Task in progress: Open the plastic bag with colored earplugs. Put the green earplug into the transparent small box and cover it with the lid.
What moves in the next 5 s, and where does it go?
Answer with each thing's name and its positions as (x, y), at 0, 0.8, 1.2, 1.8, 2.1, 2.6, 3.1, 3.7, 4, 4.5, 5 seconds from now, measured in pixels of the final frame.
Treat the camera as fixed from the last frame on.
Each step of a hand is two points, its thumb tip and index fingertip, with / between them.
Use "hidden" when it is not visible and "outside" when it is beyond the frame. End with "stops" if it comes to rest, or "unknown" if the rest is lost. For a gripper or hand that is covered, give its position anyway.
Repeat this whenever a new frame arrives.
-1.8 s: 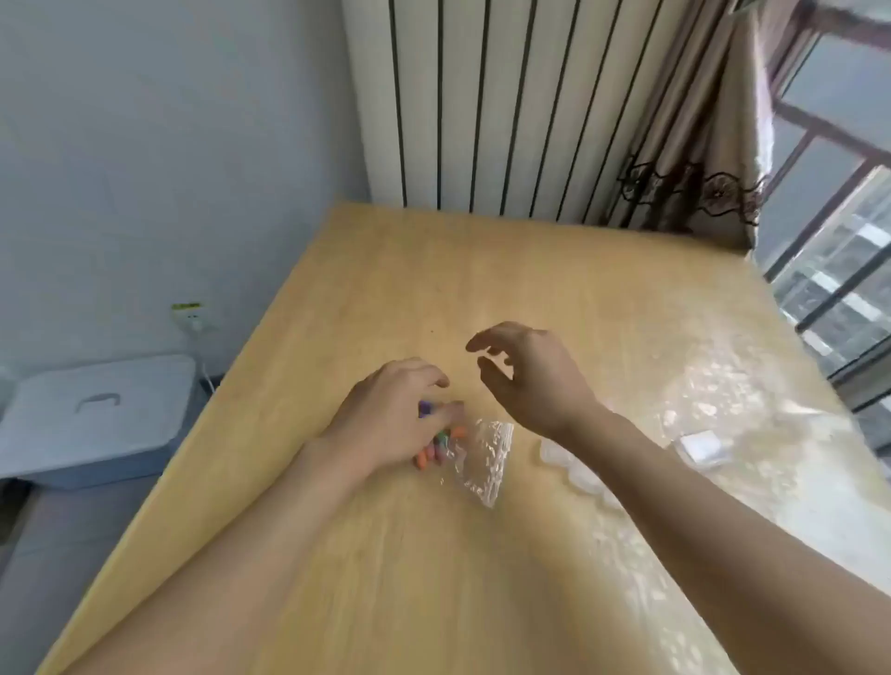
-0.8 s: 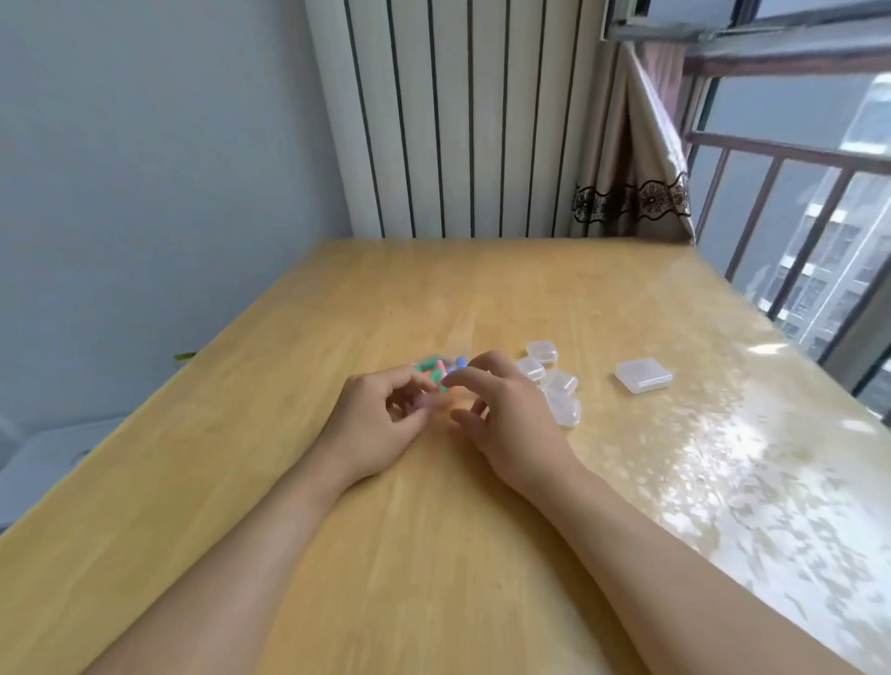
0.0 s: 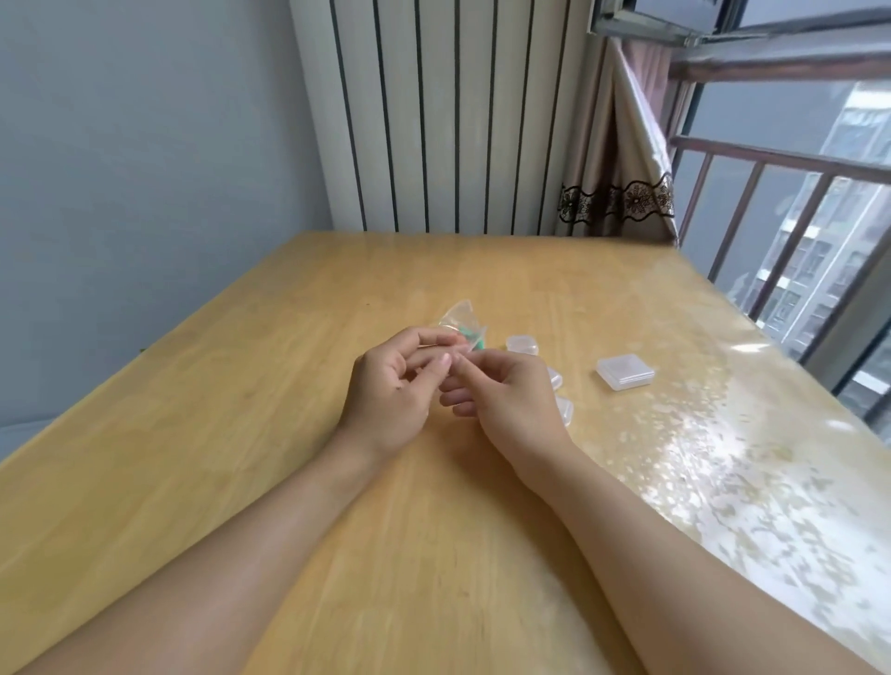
clear plastic bag of colored earplugs: (462, 334) (437, 351) (441, 353) (426, 348) (434, 367) (414, 352) (405, 380) (403, 398) (410, 387) stops
small transparent hinged box: (564, 412) (564, 412) (564, 412) (564, 412) (564, 412) (564, 412) (564, 412) (564, 412) (564, 412) (550, 404) (521, 403)
left hand: (443, 358)/(454, 345) (439, 383)/(446, 386) (413, 358)/(400, 374) (415, 364)/(414, 353) (412, 326)/(405, 302) (371, 320)/(375, 330) (374, 332)/(381, 338) (383, 350)/(377, 338) (384, 351)/(373, 331) (534, 438)/(518, 428) (538, 422)/(502, 373)
right hand: (452, 356)/(440, 373) (454, 382)/(451, 396) (477, 374)/(480, 388) (471, 376)/(473, 398) (469, 394)/(477, 414) (493, 384)/(482, 389) (460, 374)/(481, 378) (483, 387)/(483, 389) (548, 383)/(539, 361) (536, 401)/(537, 376) (523, 383)/(504, 368)

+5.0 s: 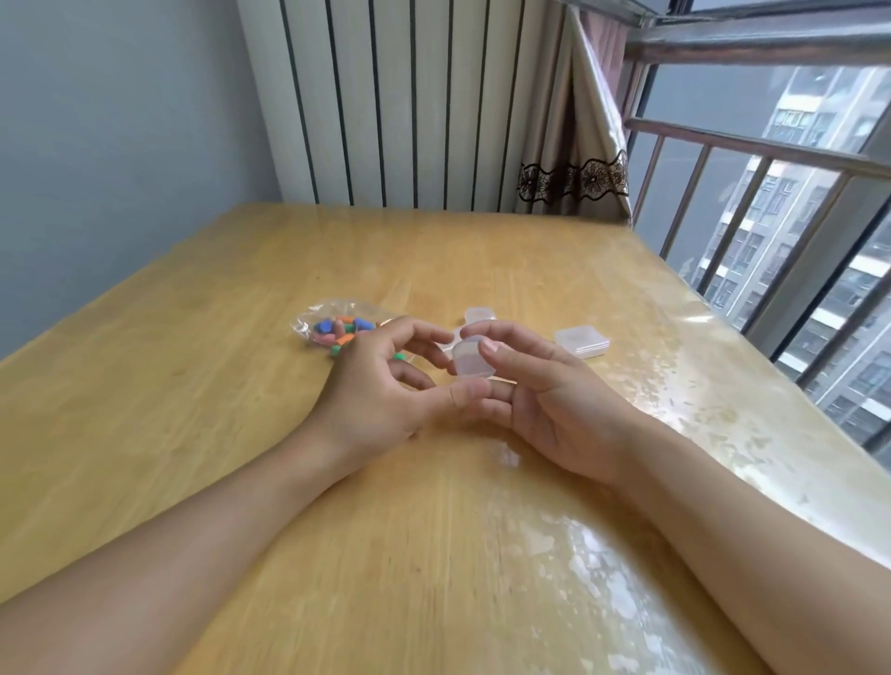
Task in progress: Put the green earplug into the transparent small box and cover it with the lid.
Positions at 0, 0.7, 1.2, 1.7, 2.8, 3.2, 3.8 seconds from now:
small transparent hinged box: (473, 358) (461, 359) (457, 369) (461, 380) (470, 384) (478, 408) (478, 408)
left hand: (494, 388)/(458, 340) (478, 383)/(478, 330) (471, 386)/(479, 339) (472, 389)/(482, 352) (453, 391)/(463, 365) (435, 338)/(427, 342) (357, 354)/(374, 350)
right hand: (479, 349)/(460, 334) (478, 363)/(468, 332) (469, 381)/(460, 366) (474, 393)/(468, 380) (516, 368)/(496, 366) (505, 349)/(500, 343) (401, 357)/(387, 357)

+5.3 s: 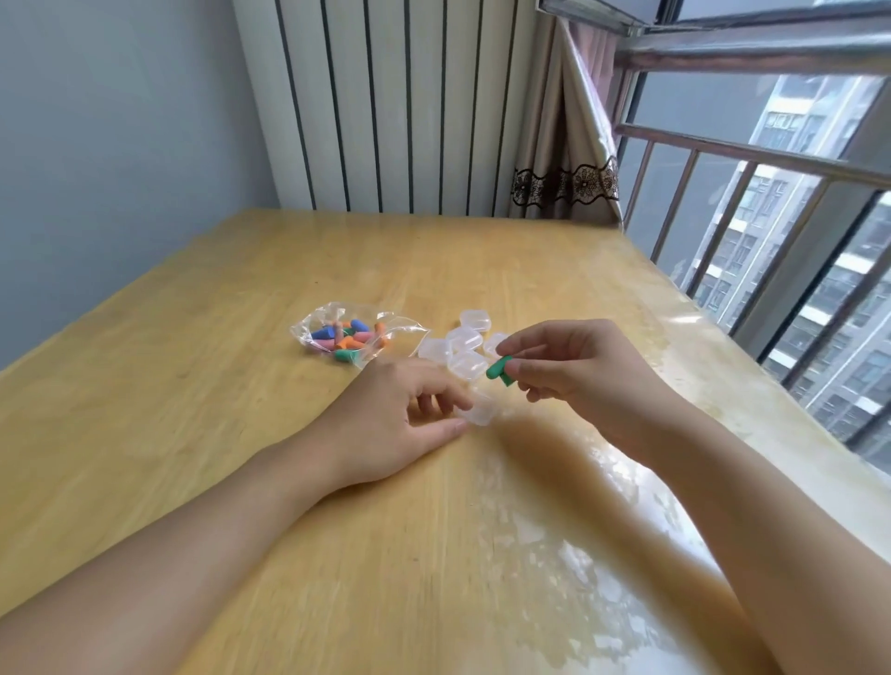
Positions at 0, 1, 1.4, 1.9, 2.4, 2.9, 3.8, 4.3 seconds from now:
green foam earplug: (497, 367) (477, 423) (477, 418) (477, 418) (477, 418) (477, 415) (486, 419) (483, 422)
green foam earplug: (507, 377) (494, 388) (489, 392) (483, 404) (487, 417) (491, 416) stops
left hand: (467, 424)/(475, 408) (483, 437)/(466, 419) (486, 437)/(469, 419) (487, 436)/(472, 419) (485, 434)/(470, 420) (476, 434)/(473, 418) (480, 436)/(462, 401) (481, 439)/(482, 424)
right hand: (511, 372)/(500, 360) (474, 407)/(472, 391) (496, 405)/(486, 393) (491, 413)/(481, 387) (491, 399)/(486, 405) (497, 397)/(508, 384) (503, 406)/(483, 394) (491, 437)/(487, 409)

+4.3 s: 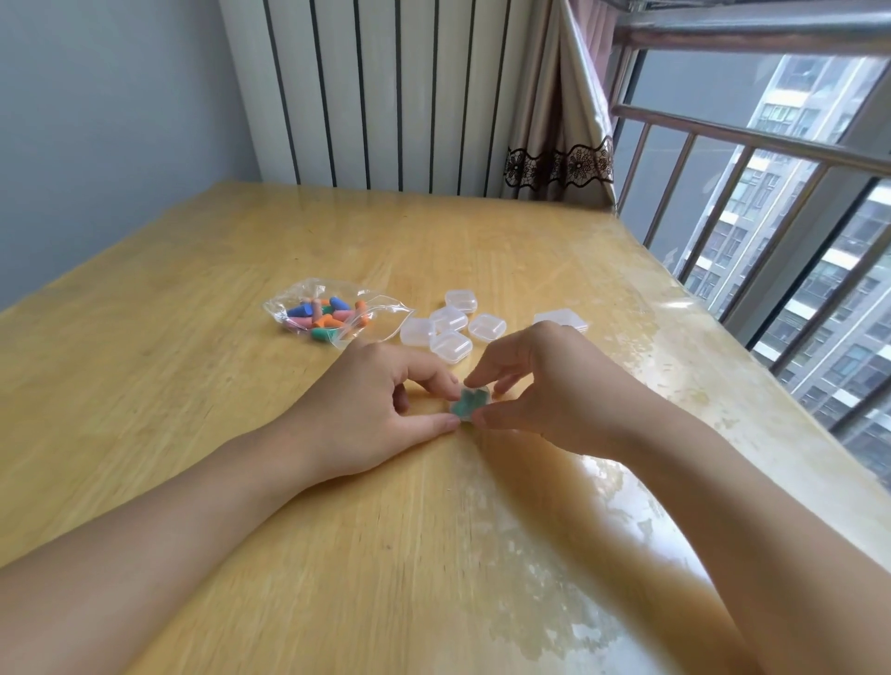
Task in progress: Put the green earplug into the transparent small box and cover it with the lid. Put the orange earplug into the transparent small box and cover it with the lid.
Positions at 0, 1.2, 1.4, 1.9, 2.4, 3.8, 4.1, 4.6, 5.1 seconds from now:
clear plastic bag of colored earplugs: (333, 313) (333, 313) (333, 313) (333, 313) (333, 313) (333, 313) (333, 313) (314, 309) (314, 310)
small transparent hinged box: (469, 404) (630, 341) stops
small transparent hinged box: (451, 347) (451, 347) (448, 345) (419, 324) (425, 348) (450, 398) stops
green foam earplug: (462, 404) (625, 340) stops
green foam earplug: (476, 401) (636, 340) stops
left hand: (461, 422)/(462, 406) (372, 321)/(364, 292) (390, 340)/(390, 306) (434, 349)/(424, 301) (431, 365)/(435, 323) (404, 330)/(401, 328) (344, 321)/(339, 298) (304, 324)/(326, 295) (312, 317)/(335, 319)
right hand: (472, 420)/(468, 391) (440, 359)/(446, 330) (451, 362)/(445, 332) (434, 340)/(409, 326) (431, 356)/(427, 348) (477, 320)/(468, 326) (450, 350)/(431, 345) (394, 329)/(383, 340) (348, 325)/(374, 318)

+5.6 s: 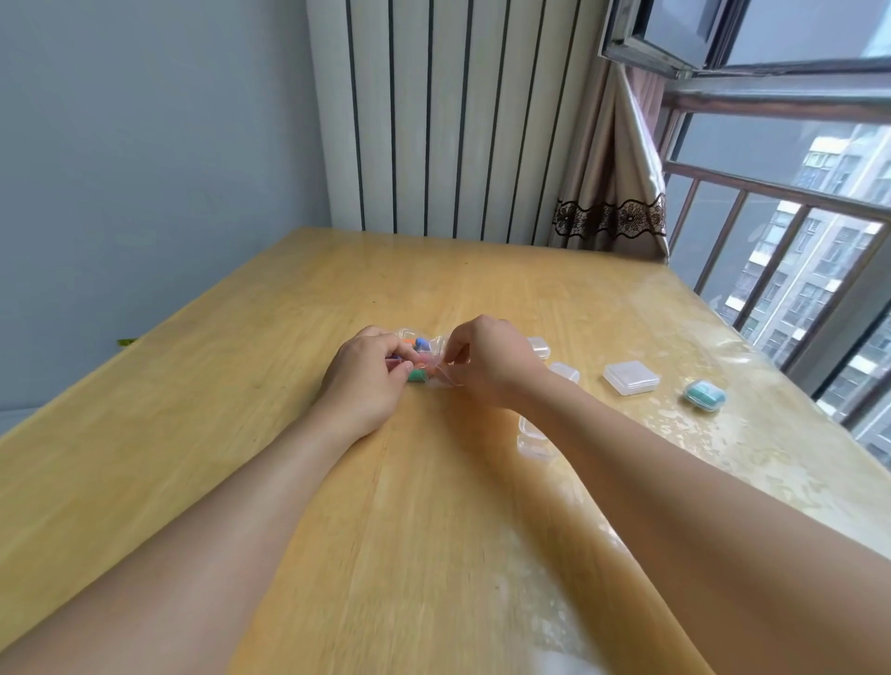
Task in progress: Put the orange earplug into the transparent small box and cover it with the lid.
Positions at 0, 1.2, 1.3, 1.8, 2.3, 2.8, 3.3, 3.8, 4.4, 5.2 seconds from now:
clear plastic bag of colored earplugs: (420, 358) (415, 351) (415, 353) (445, 361) (452, 361) stops
orange foam earplug: hidden (420, 366) (423, 367) (532, 394) (540, 417) (534, 430) (531, 443) (537, 453) (535, 447) (531, 445)
orange foam earplug: hidden hidden (436, 367) (557, 382) (565, 406) (567, 422) (551, 442) (548, 454) stops
left hand: (410, 358)/(418, 363) (407, 342)/(400, 353) (410, 347)/(402, 356) (465, 362)/(445, 349) (539, 439)/(530, 402) (525, 419)/(542, 411) (525, 432)/(540, 433) (530, 450)/(539, 441) (543, 474)/(549, 436) (548, 474)/(540, 390)
right hand: (433, 368)/(448, 364) (423, 368)/(437, 374) (425, 372)/(438, 373) (545, 400)/(531, 396) (550, 419)/(539, 412) (564, 413)/(559, 398) (543, 428)/(552, 433) (530, 429)/(546, 442) (539, 436)/(541, 442) (534, 435)/(559, 400)

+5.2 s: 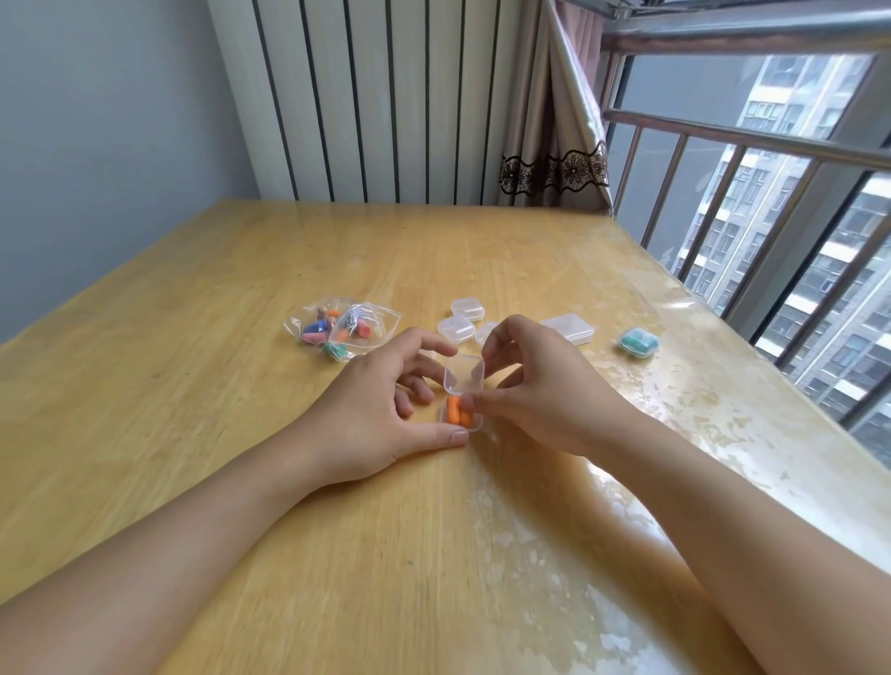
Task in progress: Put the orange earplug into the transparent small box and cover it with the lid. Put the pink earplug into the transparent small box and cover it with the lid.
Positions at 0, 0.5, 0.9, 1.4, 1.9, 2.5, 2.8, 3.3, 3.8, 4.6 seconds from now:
clear plastic bag of colored earplugs: (343, 327) (343, 327) (343, 327) (343, 327) (343, 327) (343, 327) (343, 327) (325, 334) (338, 332) (355, 343)
small transparent hinged box: (462, 406) (456, 390) (452, 366) (453, 360) (593, 345) (605, 348) stops
orange foam earplug: (452, 409) (448, 396) (446, 368) (446, 361) (589, 345) (601, 348) stops
orange foam earplug: (466, 415) (462, 396) (458, 368) (459, 361) (599, 344) (611, 346) stops
left hand: (472, 438)/(462, 350) (465, 418)/(468, 373) (467, 389)/(457, 349) (455, 368)/(448, 353) (445, 385)/(447, 353) (367, 324)/(364, 294) (294, 311)/(285, 291) (295, 308)/(305, 315) (304, 297)/(304, 288) (328, 324)/(328, 327)
right hand: (460, 399)/(485, 360) (459, 392)/(457, 375) (446, 381)/(448, 356) (447, 373)/(446, 353) (576, 349)/(592, 340) (575, 333)/(590, 325) (409, 374)/(384, 349) (383, 372)/(382, 376) (398, 368)/(389, 365) (454, 347)/(450, 316)

